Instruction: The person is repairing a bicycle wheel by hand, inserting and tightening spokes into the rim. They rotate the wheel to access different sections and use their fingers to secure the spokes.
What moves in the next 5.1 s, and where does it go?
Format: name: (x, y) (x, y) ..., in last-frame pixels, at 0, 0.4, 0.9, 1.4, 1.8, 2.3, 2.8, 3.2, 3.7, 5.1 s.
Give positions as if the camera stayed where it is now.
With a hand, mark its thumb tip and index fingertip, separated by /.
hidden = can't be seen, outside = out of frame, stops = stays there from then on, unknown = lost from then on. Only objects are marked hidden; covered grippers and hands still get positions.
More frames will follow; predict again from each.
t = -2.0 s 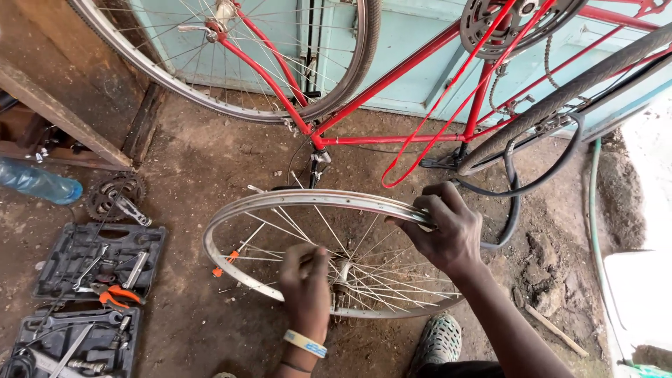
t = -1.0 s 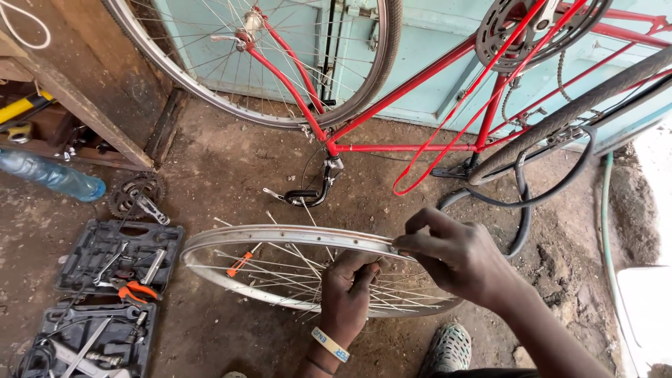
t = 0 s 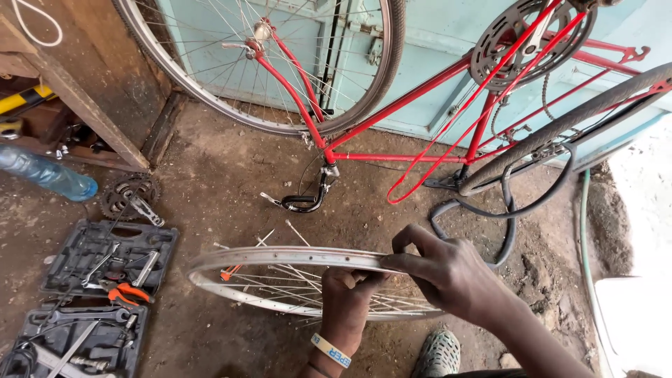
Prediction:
silver spoked bicycle wheel without tire: (328, 281) (314, 290) (317, 284) (322, 282) (320, 282) (320, 280) (319, 284) (318, 284) (318, 281) (315, 277)
left hand: (392, 270)/(377, 287) (389, 269)/(379, 267) (379, 263)/(381, 255) (382, 264)/(381, 262) (378, 262)/(383, 259) (380, 263)/(377, 255) (389, 265)/(384, 257) (387, 266)/(368, 269) (384, 263)/(369, 263) (369, 256)/(372, 254)
right hand: (405, 259)/(378, 261) (392, 252)/(391, 251) (390, 246)/(394, 247) (393, 246)/(399, 247) (393, 243)/(398, 245) (392, 242)/(396, 245) (392, 245)/(396, 246) (391, 243)/(397, 245) (413, 223)/(408, 228) (398, 218)/(403, 227)

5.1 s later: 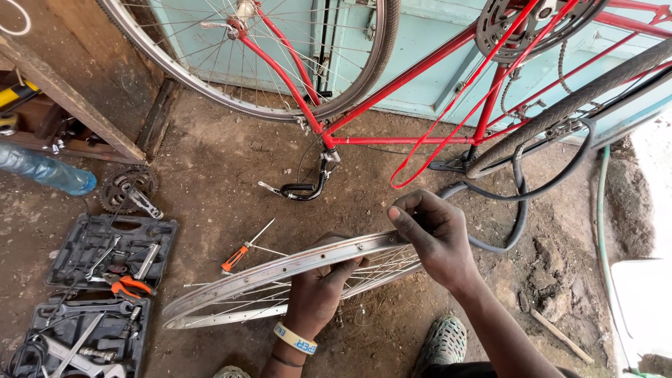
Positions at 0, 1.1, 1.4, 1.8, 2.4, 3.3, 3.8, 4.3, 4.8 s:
silver spoked bicycle wheel without tire: (300, 277) (289, 303) (290, 301) (289, 303) (291, 302) stops
left hand: (359, 252)/(364, 251) (385, 281)/(377, 281) (383, 279)/(378, 278) (387, 282)/(372, 275) (389, 280)/(370, 277) (381, 270)/(374, 263) (389, 273)/(371, 270) (389, 272)/(371, 272) (386, 277)/(378, 275)
right hand: (390, 212)/(395, 221) (379, 270)/(352, 274) (384, 270)/(357, 272) (372, 285)/(367, 276) (386, 265)/(372, 269) (387, 255)/(360, 260) (380, 262)/(372, 263) (412, 256)/(355, 275) (393, 263)/(369, 266)

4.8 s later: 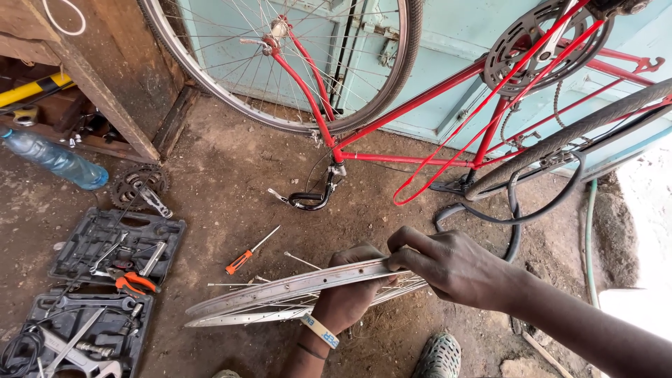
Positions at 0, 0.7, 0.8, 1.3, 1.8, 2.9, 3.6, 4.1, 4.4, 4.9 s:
silver spoked bicycle wheel without tire: (315, 289) (316, 290) (318, 289) (315, 288) (319, 286) (325, 286) (327, 283) (330, 283) (331, 281) (330, 268)
left hand: (399, 277)/(392, 274) (400, 279)/(396, 277) (397, 271)/(389, 274) (398, 280)/(393, 272) (403, 286)/(399, 286) (372, 279)/(387, 281) (398, 300)/(393, 288) (393, 302)/(393, 287) (405, 300)/(395, 293) (394, 302)/(392, 290)
right hand: (411, 259)/(389, 262) (409, 258)/(381, 264) (406, 262)/(383, 265) (405, 264)/(387, 265) (415, 278)/(410, 268) (397, 296)/(412, 286) (396, 294)/(408, 295) (394, 293)/(403, 280) (383, 297)/(389, 280) (425, 230)/(425, 215)

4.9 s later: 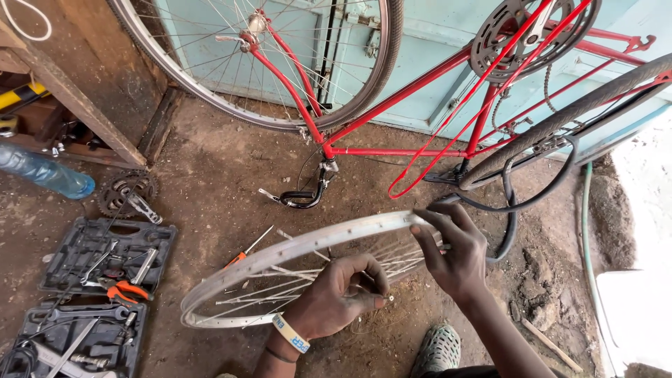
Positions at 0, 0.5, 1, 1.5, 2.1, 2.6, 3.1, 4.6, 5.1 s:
silver spoked bicycle wheel without tire: (320, 271) (329, 246) (328, 252) (317, 258) (314, 266) (316, 262) (317, 264) (312, 282) (308, 275)
left hand: (387, 302)/(384, 290) (353, 235)/(348, 240) (413, 360)/(415, 330) (418, 330)/(418, 306) (410, 337)/(412, 315) (406, 333)/(403, 322) (399, 298)/(392, 295) (372, 254)/(381, 261) (368, 247)/(376, 240)
right hand: (415, 227)/(416, 211) (405, 214)/(402, 205) (407, 219)/(403, 210) (398, 220)/(394, 212) (393, 223)/(389, 216) (397, 222)/(393, 214) (396, 223)/(392, 216) (396, 242)/(391, 243) (384, 246)/(382, 241)

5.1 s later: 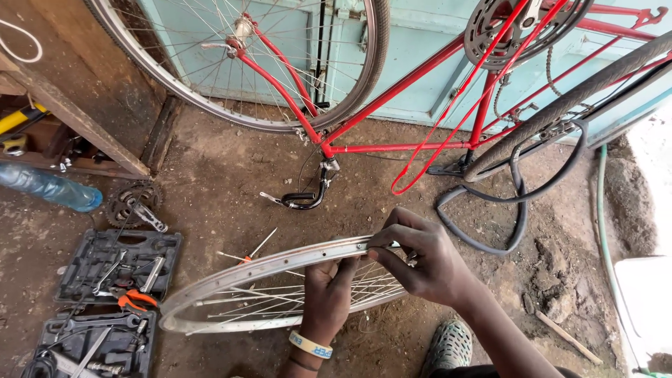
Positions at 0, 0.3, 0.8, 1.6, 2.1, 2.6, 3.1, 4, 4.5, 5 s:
silver spoked bicycle wheel without tire: (296, 285) (291, 287) (296, 286) (300, 280) (300, 280) (306, 277) (304, 278) (315, 275) (307, 276) (305, 276)
left hand: (359, 252)/(367, 243) (360, 254)/(358, 250) (360, 256)/(351, 254) (356, 257)/(359, 247) (359, 256)/(358, 248) (357, 257)/(357, 245) (359, 255)/(353, 250) (356, 253)/(360, 245) (360, 255)/(357, 243) (354, 255)/(342, 256)

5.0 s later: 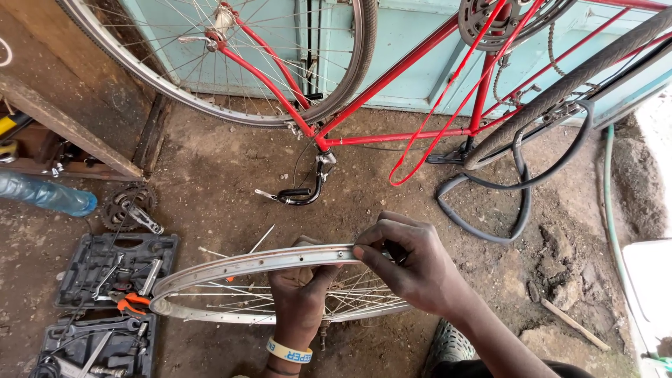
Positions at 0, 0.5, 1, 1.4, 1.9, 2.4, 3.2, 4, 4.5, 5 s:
silver spoked bicycle wheel without tire: (290, 283) (294, 281) (293, 289) (302, 308) (298, 309) (299, 312) (300, 312) (296, 317) stops
left hand: (343, 258)/(330, 260) (345, 255)/(340, 248) (357, 258)/(350, 256) (368, 267)/(361, 281) (370, 265)/(362, 279) (361, 272)/(363, 267) (362, 275)/(363, 264) (367, 276)/(366, 266) (365, 276)/(367, 270) (363, 276)/(368, 272)
right hand: (355, 250)/(355, 254) (354, 246)/(355, 250) (358, 250)/(354, 253) (359, 260)/(347, 275) (353, 265)/(345, 270) (348, 279)/(331, 273) (358, 282)/(345, 268) (360, 274)/(347, 274) (384, 269)/(333, 273) (377, 271)/(336, 273)

